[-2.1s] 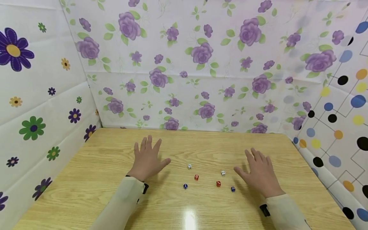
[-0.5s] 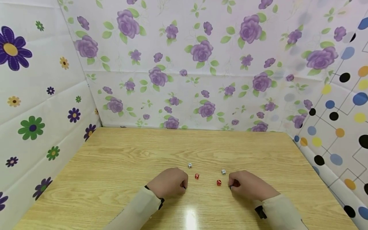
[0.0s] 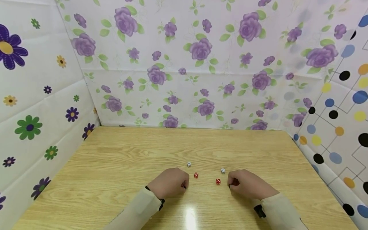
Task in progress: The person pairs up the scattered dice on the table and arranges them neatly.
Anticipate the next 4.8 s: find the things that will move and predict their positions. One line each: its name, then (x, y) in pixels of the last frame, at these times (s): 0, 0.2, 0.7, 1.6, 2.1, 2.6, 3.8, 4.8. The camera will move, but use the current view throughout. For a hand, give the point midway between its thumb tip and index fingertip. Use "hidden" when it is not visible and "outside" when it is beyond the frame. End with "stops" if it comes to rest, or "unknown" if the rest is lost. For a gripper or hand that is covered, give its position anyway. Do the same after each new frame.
small blue die: (185, 187) (185, 187) (185, 186) (183, 181) (183, 178) (182, 177) (183, 179) (190, 194)
small blue die: hidden hidden hidden hidden (230, 181) (229, 180) (229, 182) (222, 197)
left hand: (182, 186) (182, 186) (182, 186) (184, 183) (183, 178) (182, 176) (182, 178) (188, 193)
right hand: (226, 185) (227, 185) (226, 186) (226, 184) (226, 180) (226, 179) (224, 181) (218, 197)

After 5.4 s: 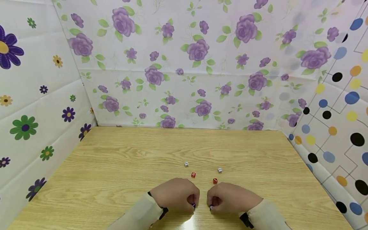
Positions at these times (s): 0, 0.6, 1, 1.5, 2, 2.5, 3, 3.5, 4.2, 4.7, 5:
small blue die: (194, 206) (198, 211) (197, 212) (198, 212) stops
small blue die: (211, 208) (208, 211) (209, 211) (208, 212) (205, 214) stops
left hand: (190, 204) (196, 210) (194, 210) (194, 210) (195, 210) (196, 212) (195, 210) (193, 174) (190, 169) (191, 172) (192, 176)
right hand: (209, 205) (205, 209) (207, 208) (208, 210) (204, 212) (203, 213) (204, 212) (215, 179) (216, 172) (215, 175) (213, 180)

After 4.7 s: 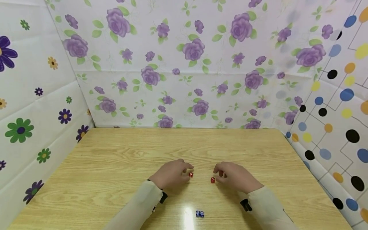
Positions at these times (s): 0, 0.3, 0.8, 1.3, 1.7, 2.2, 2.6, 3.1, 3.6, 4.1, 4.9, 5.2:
small red die: (191, 174) (190, 175) (190, 178) (189, 178) (189, 178) (189, 178) (188, 177) (190, 178) (192, 180) (193, 182) stops
small red die: (213, 180) (213, 180) (213, 180) (213, 179) (214, 178) (214, 178) (214, 177) (215, 178) (210, 180) (206, 182) stops
left hand: (189, 172) (189, 176) (188, 179) (187, 178) (187, 177) (187, 177) (186, 177) (188, 178) (189, 180) (191, 182) stops
right hand: (212, 175) (211, 179) (210, 179) (210, 178) (211, 177) (211, 177) (211, 177) (211, 177) (207, 178) (205, 181) stops

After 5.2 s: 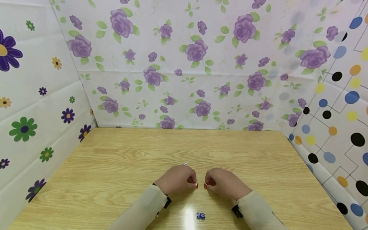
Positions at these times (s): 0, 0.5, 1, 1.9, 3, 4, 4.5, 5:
left hand: (193, 184) (194, 184) (194, 185) (195, 185) (195, 186) (192, 177) (185, 170) (185, 170)
right hand: (205, 184) (204, 184) (204, 184) (203, 185) (202, 186) (207, 181) (209, 176) (208, 176)

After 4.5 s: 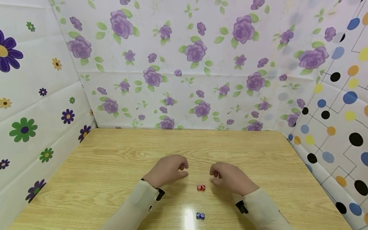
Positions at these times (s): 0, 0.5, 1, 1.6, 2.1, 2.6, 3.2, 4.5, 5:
right hand: (208, 176) (208, 176) (214, 169) (215, 170) (218, 171) (218, 171) (217, 171) stops

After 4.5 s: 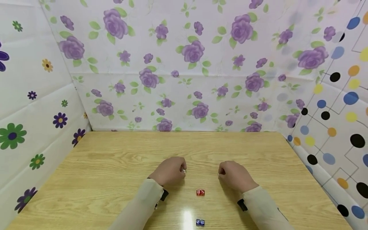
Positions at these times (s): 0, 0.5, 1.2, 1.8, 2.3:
small white die: (185, 171) (185, 170) (198, 169) stops
small white die: (219, 174) (220, 171) (210, 169) (208, 170) (204, 169)
left hand: (182, 171) (183, 169) (195, 168) stops
right hand: (217, 174) (218, 171) (208, 170) (207, 171) (202, 169)

